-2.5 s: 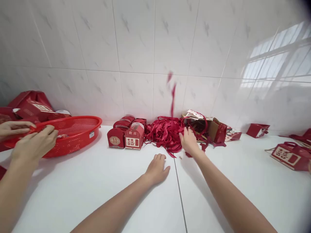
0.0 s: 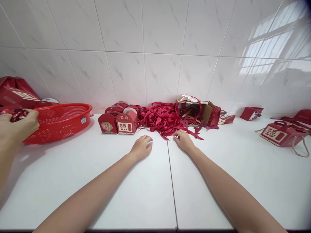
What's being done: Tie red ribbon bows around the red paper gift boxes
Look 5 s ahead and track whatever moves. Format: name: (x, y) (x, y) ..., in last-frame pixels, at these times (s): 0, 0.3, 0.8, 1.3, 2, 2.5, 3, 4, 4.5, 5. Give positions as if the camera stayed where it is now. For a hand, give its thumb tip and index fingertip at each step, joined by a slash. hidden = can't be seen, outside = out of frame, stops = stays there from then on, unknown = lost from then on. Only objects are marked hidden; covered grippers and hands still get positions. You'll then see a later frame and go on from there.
red paper gift box with cream label: (127, 122) (127, 122) (127, 122) (127, 122) (127, 122) (127, 122) (127, 122) (128, 122) (136, 134) (148, 152)
red satin ribbon: hidden hidden hidden hidden hidden (165, 137) (166, 137) (177, 139) (181, 140) (185, 143)
left hand: (151, 144)/(153, 142) (151, 144)/(153, 142) (151, 144)/(154, 144) (150, 144)/(154, 144) (151, 144)/(155, 144) (153, 150)/(160, 143) (125, 129)/(128, 133) (135, 135)/(118, 128) unknown

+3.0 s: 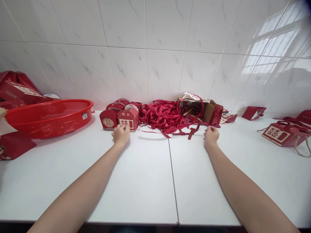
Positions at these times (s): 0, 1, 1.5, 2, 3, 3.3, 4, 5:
red paper gift box with cream label: (128, 118) (129, 119) (136, 132) (149, 156) (147, 157) (147, 156) (146, 154) (144, 154)
red satin ribbon: (168, 134) (178, 137) (183, 138) (186, 140) (186, 143) (186, 143) (186, 143) (187, 151)
left hand: (127, 126)/(130, 129) (137, 131)/(120, 124) unknown

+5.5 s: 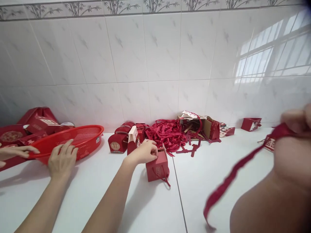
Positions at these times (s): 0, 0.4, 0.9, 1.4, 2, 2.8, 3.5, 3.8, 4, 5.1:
red paper gift box with cream label: (157, 166) (159, 164) (160, 162) (160, 163) (163, 164) (164, 164) stops
red satin ribbon: (198, 166) (207, 161) (189, 169) (183, 173) (185, 176) (186, 178) stops

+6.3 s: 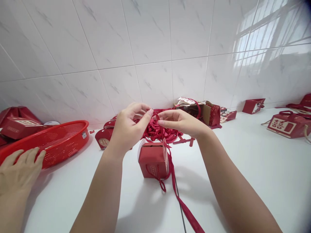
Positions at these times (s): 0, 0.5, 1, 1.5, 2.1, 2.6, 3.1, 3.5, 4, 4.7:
red satin ribbon: (173, 172) (171, 172) (169, 164) (172, 167) (174, 169) stops
left hand: (153, 112)/(154, 116) (152, 111)/(152, 114) (153, 138)/(144, 140) (154, 144)/(150, 146) unknown
right hand: (159, 124)/(156, 124) (177, 111)/(178, 115) (192, 125)/(192, 125) (171, 141)/(178, 141) (151, 146)/(158, 147) (151, 147)/(157, 146) (152, 151)/(158, 150) (153, 150)/(157, 152) (150, 148)/(155, 149) (147, 149)/(156, 152)

